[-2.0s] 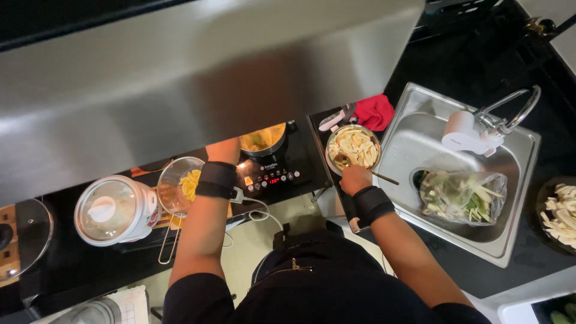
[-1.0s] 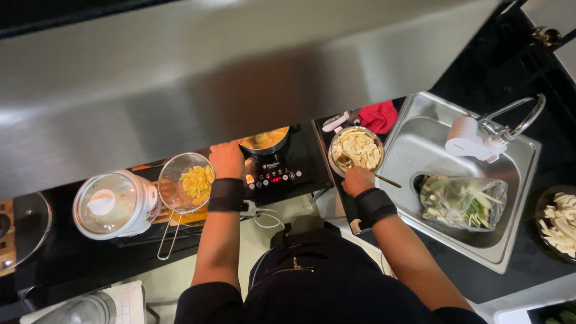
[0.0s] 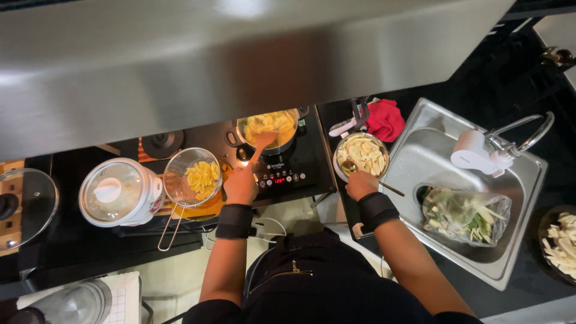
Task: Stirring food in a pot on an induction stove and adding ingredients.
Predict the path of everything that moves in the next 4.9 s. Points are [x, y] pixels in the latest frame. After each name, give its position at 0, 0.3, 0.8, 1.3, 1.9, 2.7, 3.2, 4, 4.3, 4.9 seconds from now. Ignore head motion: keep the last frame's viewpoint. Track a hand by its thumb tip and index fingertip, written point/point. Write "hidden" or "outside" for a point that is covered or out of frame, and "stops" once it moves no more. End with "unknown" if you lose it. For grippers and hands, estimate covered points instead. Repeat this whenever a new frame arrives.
wooden spatula: [259, 149] [259, 149] [259, 150] [253, 149] hidden hidden hidden [260, 122] [251, 131] [251, 149]
left hand: [250, 178]/[253, 167] [249, 178]/[252, 166] [250, 177]/[252, 168] [241, 158]/[240, 157] [263, 140]/[259, 143] [264, 112]/[252, 99] [247, 108]/[244, 97] [255, 128]/[253, 129] [241, 136]/[238, 138] [239, 167]/[241, 161]

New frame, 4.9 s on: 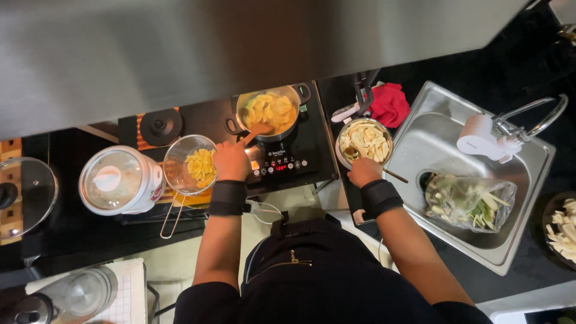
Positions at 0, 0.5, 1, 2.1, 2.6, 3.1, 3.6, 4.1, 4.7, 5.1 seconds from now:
wooden spatula: [252, 135] [253, 135] [248, 132] [251, 118] [255, 111] [248, 105] [248, 107] [254, 105] [260, 103] [267, 108]
left hand: [240, 153]/[242, 147] [242, 155]/[246, 149] [251, 149]/[241, 143] [243, 116]/[245, 109] [245, 114]/[254, 106] [239, 112]/[238, 113] [241, 113]/[248, 113] [249, 114]/[241, 98] [251, 109]/[268, 104] [263, 111]/[266, 111]

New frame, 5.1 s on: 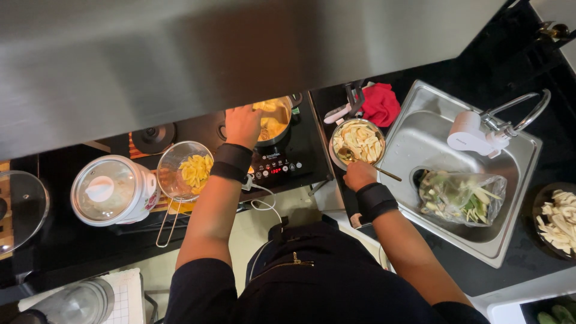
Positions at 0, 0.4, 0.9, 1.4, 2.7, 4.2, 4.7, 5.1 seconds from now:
wooden spatula: [261, 112] [240, 111] [235, 133] [243, 135] [246, 138] [254, 136] [254, 123] [256, 125]
left hand: [257, 115]/[261, 115] [233, 109]/[235, 103] [219, 140]/[220, 138] [232, 141]/[224, 136] [229, 145]/[228, 147] [244, 150]/[241, 150] [244, 138]/[243, 137] [247, 139]/[246, 139]

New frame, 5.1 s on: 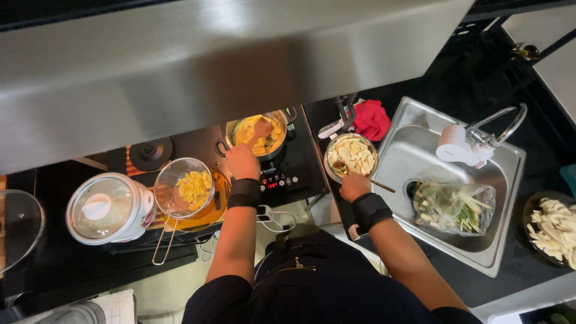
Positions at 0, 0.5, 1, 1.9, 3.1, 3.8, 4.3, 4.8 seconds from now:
wooden spatula: [255, 138] [258, 140] [262, 138] [258, 147] [322, 159] stops
left hand: [246, 152]/[244, 151] [249, 154]/[245, 155] [253, 155]/[249, 154] [246, 163]/[243, 159] [291, 164]/[294, 158] stops
right hand: [342, 189]/[347, 185] [341, 189]/[347, 186] [342, 189]/[347, 186] [341, 189]/[346, 185] [358, 155]/[361, 140] [360, 148]/[363, 145] stops

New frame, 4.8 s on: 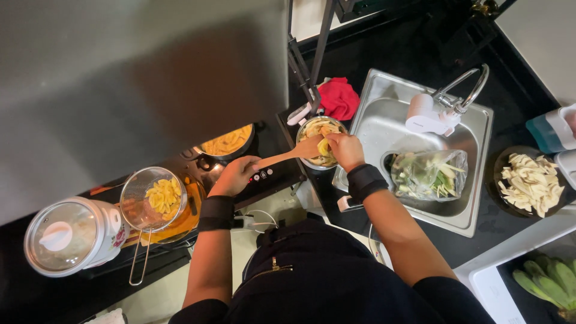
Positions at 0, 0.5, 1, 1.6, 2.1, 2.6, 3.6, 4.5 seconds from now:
wooden spatula: [288, 155] [274, 154] [201, 147] hidden hidden hidden hidden hidden
gold metal spoon: [335, 165] [335, 165] [335, 165] [336, 162] [334, 157] [332, 156] [325, 150] [326, 151]
left hand: [258, 164]/[260, 161] [244, 171]/[246, 164] [192, 166]/[186, 158] [202, 149]/[202, 147] [209, 125]/[191, 112] [189, 113]/[174, 98] [179, 130]/[161, 113] [203, 128]/[193, 116]
right hand: [329, 139]/[327, 137] [329, 134]/[327, 121] [318, 152]/[320, 145] [335, 163]/[333, 157] [335, 163]/[338, 159] [331, 163]/[333, 161] [331, 156]/[328, 150] [335, 160]/[329, 152]

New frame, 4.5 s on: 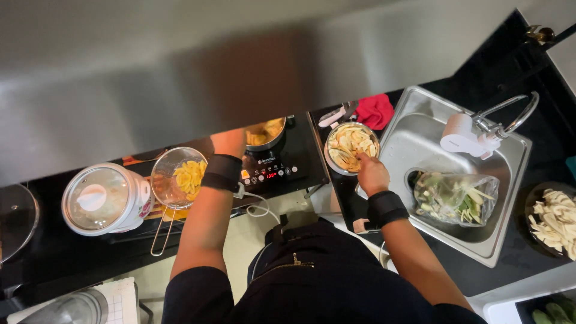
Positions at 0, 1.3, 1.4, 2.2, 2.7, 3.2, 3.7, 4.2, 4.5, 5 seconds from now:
wooden spatula: hidden [222, 120] [223, 120] [230, 114] [241, 114] [233, 113] [236, 128] [242, 131] [239, 126] [229, 140]
gold metal spoon: [356, 154] [333, 136] [330, 137] [301, 136] [304, 135] [300, 136] [296, 138] [287, 142] [285, 146] [275, 149]
left hand: [241, 115]/[233, 102] [221, 124]/[219, 128] [225, 129]/[223, 133] [223, 125]/[221, 126] [229, 128]/[228, 128] [223, 135]/[221, 132] [236, 159]/[224, 141] [222, 162]/[225, 149] [218, 163]/[222, 149] [203, 176]/[209, 158]
right hand: [363, 164]/[358, 156] [346, 145]/[339, 136] [343, 147]/[333, 137] [311, 147]/[305, 137] [315, 143]/[308, 135] [314, 141]/[303, 135] [310, 148]/[298, 138] [305, 152]/[292, 144] [302, 159]/[290, 147] [296, 157]/[281, 150]

